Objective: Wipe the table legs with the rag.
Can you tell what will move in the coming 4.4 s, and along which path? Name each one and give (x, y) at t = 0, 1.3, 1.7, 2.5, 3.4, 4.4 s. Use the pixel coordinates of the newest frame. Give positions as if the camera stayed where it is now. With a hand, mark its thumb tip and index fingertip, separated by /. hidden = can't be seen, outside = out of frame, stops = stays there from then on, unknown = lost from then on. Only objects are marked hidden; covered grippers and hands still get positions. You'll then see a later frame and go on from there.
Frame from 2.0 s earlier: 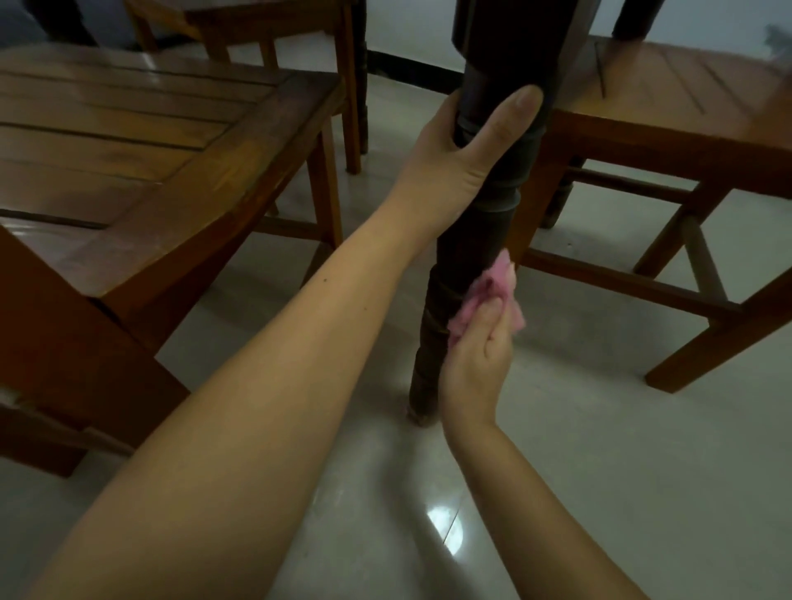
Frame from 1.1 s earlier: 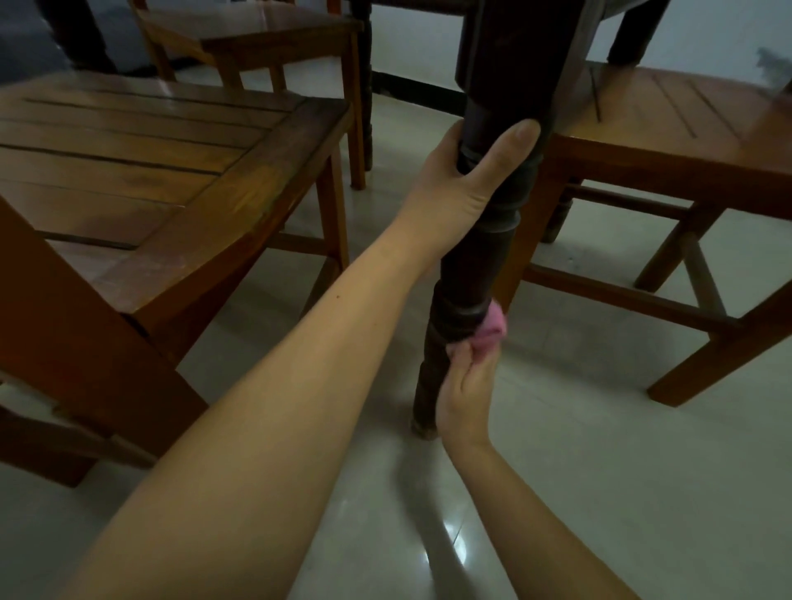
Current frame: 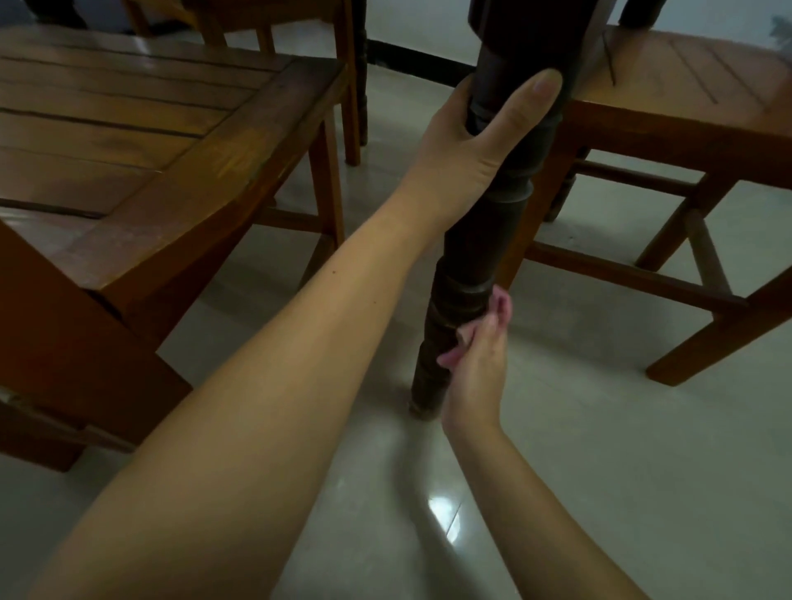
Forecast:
pink rag: (483, 322) (458, 351) (489, 278) outside hidden hidden
right hand: (485, 316)/(488, 290) (462, 335)/(460, 314) (481, 264)/(462, 268) unknown

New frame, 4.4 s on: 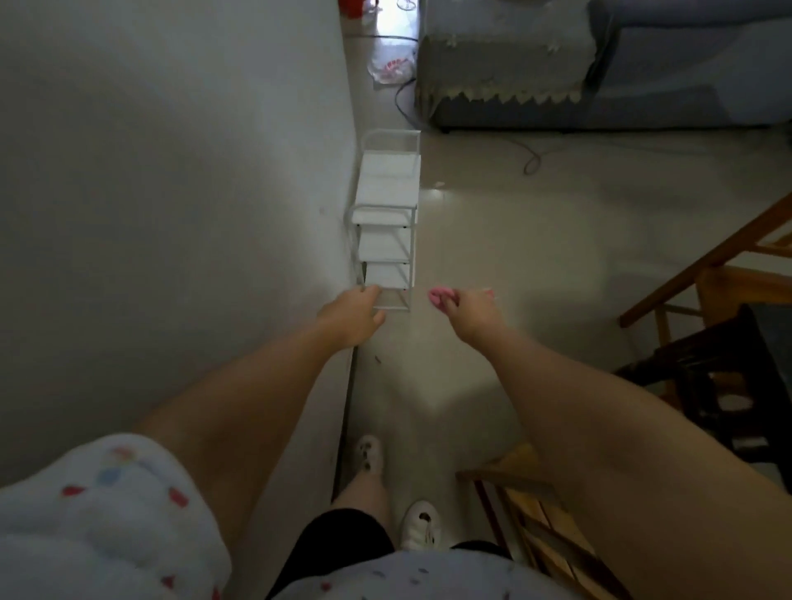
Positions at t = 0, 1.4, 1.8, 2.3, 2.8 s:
pink rag: (443, 297) (682, 310) (642, 306) (629, 352) (584, 385)
left hand: (384, 309)/(377, 291) (699, 235)/(709, 246) (693, 271)/(700, 290) (644, 353)/(659, 373) (645, 372)/(654, 370)
right hand: (439, 293)/(429, 298) (690, 303)/(677, 308) (647, 303)/(649, 310) (634, 351)/(644, 361) (587, 383)/(593, 391)

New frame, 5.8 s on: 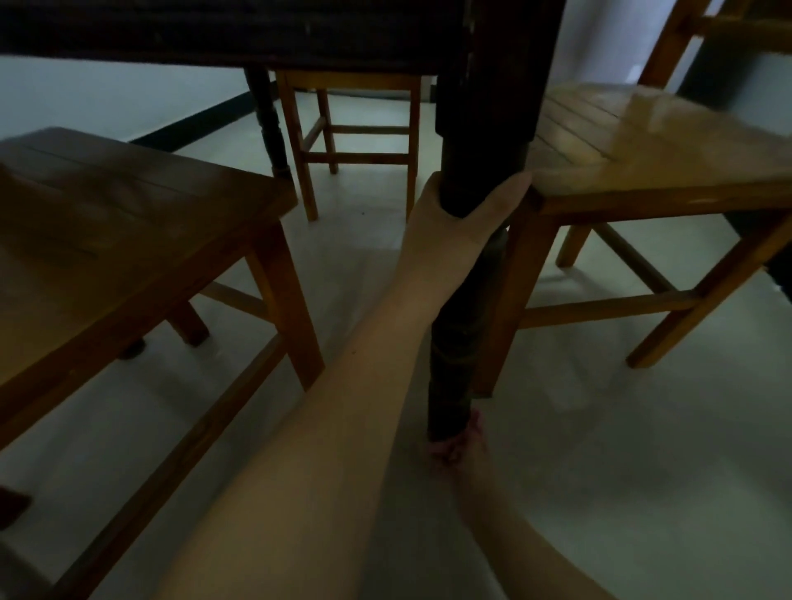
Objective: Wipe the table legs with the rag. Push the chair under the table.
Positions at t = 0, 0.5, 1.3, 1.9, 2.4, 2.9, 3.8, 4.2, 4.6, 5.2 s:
pink rag: (455, 443) (484, 379) (509, 241) (483, 323) (486, 314) (468, 413) hidden hidden outside outside
right hand: (468, 418)/(455, 417) (478, 373)/(485, 346) (512, 242)/(480, 234) (456, 338)/(497, 294) (467, 320)/(499, 276) (472, 404)/(468, 396) unknown

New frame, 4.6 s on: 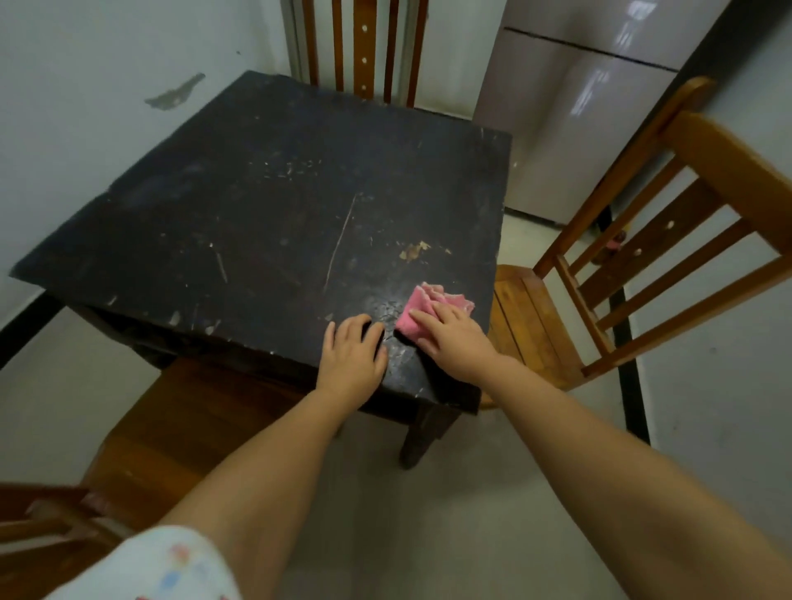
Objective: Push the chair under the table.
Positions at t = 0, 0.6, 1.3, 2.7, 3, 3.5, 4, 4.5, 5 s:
wooden slat-back chair: (155, 458) (155, 458) (130, 483) (126, 457) (101, 378) stops
left hand: (384, 348)/(378, 335) (5, 479)/outside outside outside outside outside outside outside outside
right hand: (416, 335)/(411, 307) (206, 457)/(191, 388) outside outside/(66, 361) outside outside outside outside outside

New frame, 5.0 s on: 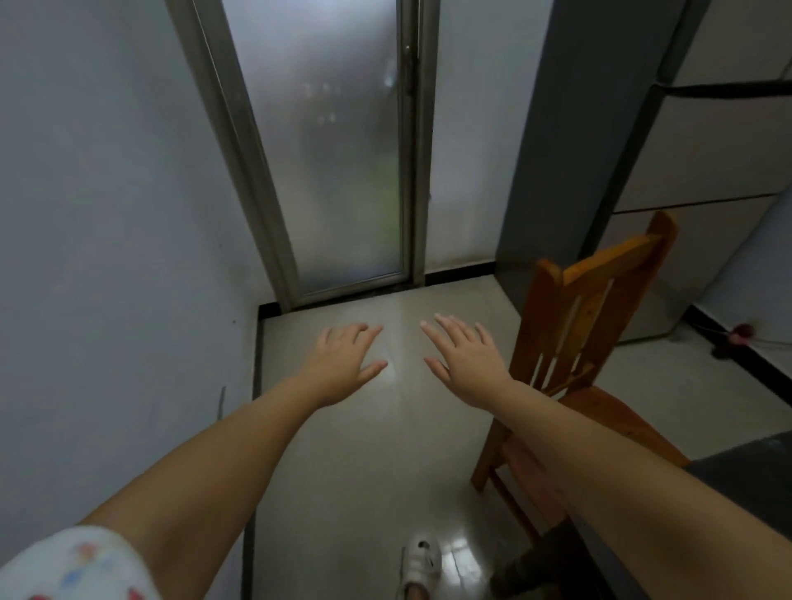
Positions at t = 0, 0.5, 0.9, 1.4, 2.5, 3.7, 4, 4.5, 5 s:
wooden slat-back chair: (582, 359) (582, 359) (582, 359) (579, 334) (624, 351) (777, 350) stops
left hand: (384, 357)/(378, 320) (405, 223)/(404, 207) (506, 197)/(519, 190) (612, 237)/(641, 244) (667, 272)/(689, 284) outside outside outside outside
right hand: (427, 354)/(426, 319) (439, 225)/(444, 208) (539, 205)/(560, 197) (614, 248)/(647, 244) (643, 273)/(626, 293) outside outside outside outside

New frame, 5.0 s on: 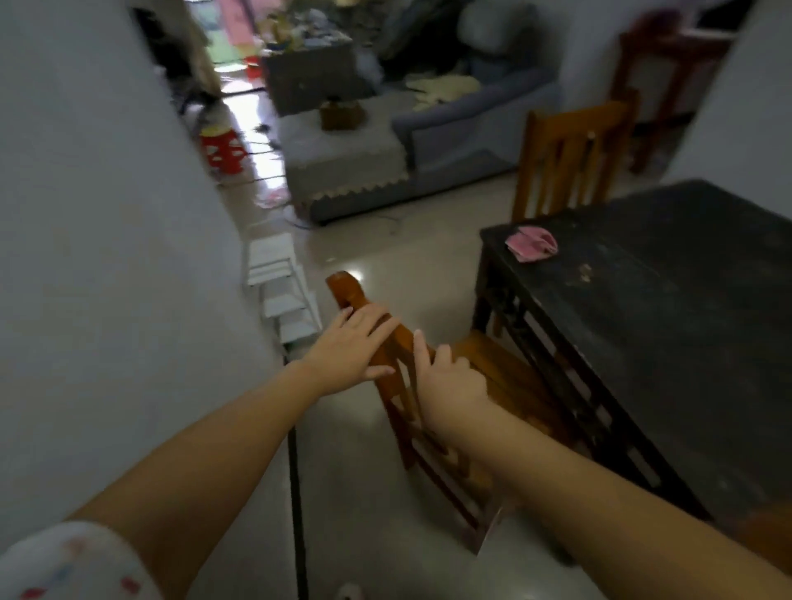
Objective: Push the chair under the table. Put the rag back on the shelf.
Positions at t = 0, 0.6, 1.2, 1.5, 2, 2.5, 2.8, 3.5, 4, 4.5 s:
pink rag: (532, 244) (532, 244) (532, 244) (532, 244) (532, 244) (532, 244) (532, 244) (532, 244) (529, 235) (504, 202)
wooden slat-back chair: (415, 402) (448, 405) (480, 376) (504, 379) (497, 394) (520, 400) (513, 408) (480, 418) stops
left hand: (393, 367)/(394, 317) (408, 342)/(399, 318) (447, 289)/(447, 270) (466, 273)/(472, 253) (450, 275)/(457, 258) (462, 264)/(471, 249) (448, 269)/(459, 255) (497, 192)/(501, 195) (492, 242)/(510, 231) (474, 208)/(487, 199)
right hand: (421, 401)/(420, 321) (425, 360)/(447, 364) (455, 301)/(477, 308) (473, 285)/(496, 293) (454, 287)/(484, 304) (467, 279)/(498, 297) (455, 286)/(483, 305) (514, 205)/(537, 204) (510, 240)/(533, 228) (504, 199)/(509, 197)

